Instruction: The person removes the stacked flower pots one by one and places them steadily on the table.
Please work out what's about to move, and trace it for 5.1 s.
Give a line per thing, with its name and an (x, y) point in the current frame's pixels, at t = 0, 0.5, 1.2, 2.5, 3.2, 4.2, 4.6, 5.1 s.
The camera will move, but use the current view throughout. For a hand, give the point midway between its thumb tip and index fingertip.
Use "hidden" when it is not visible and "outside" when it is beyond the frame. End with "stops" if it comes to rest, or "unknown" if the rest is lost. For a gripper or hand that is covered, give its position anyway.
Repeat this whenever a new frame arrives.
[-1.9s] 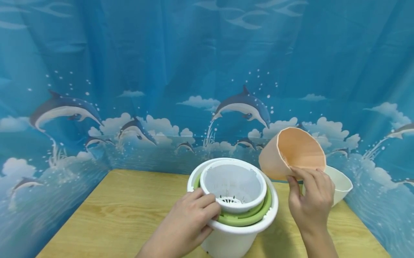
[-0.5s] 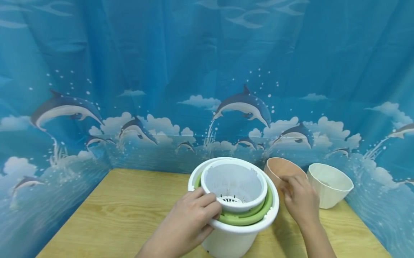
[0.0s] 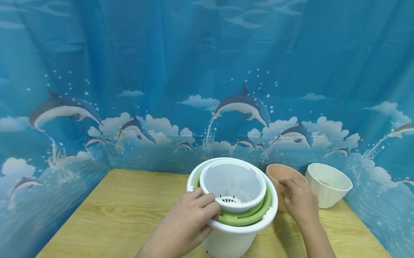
right hand: (283, 186) (284, 188) (287, 187) (287, 184) (271, 172) (234, 202) (230, 205) (230, 206)

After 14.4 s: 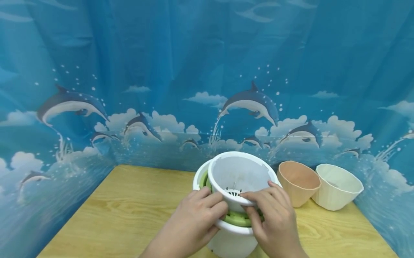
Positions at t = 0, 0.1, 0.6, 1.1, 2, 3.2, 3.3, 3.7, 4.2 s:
small white flower pot with label: (243, 181) (243, 181) (243, 181) (245, 180) (246, 180) (247, 178) (247, 178) (252, 176) (256, 175)
right hand: (243, 200) (242, 199) (244, 199) (246, 199) (247, 199) (251, 201) (251, 201) (257, 203) (263, 200)

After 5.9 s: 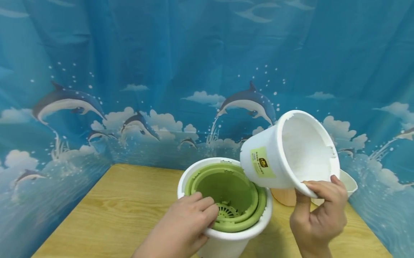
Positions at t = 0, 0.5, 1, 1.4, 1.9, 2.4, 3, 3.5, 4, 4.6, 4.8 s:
small white flower pot with label: (291, 155) (293, 153) (289, 153) (275, 162) (268, 169) (263, 172) (255, 174) (256, 173) (257, 170) stops
left hand: (209, 231) (204, 234) (205, 235) (203, 235) (200, 236) (201, 236) (202, 236) (206, 235) (204, 231) (208, 223) (211, 220)
right hand: (306, 183) (301, 177) (297, 175) (281, 176) (267, 178) (262, 182) (256, 187) (255, 187) (256, 187) (256, 187) (257, 184)

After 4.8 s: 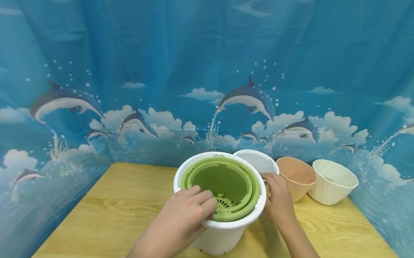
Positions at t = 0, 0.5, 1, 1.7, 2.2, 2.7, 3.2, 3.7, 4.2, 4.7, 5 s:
small green flower pot: (220, 188) (220, 187) (219, 187) (219, 186) (220, 186) (220, 186) (221, 186) (222, 184) (226, 181) stops
right hand: (257, 181) (245, 188) (228, 207) (228, 207) (228, 206) (227, 206) (228, 206) (225, 204) (229, 202) (231, 198) (232, 197)

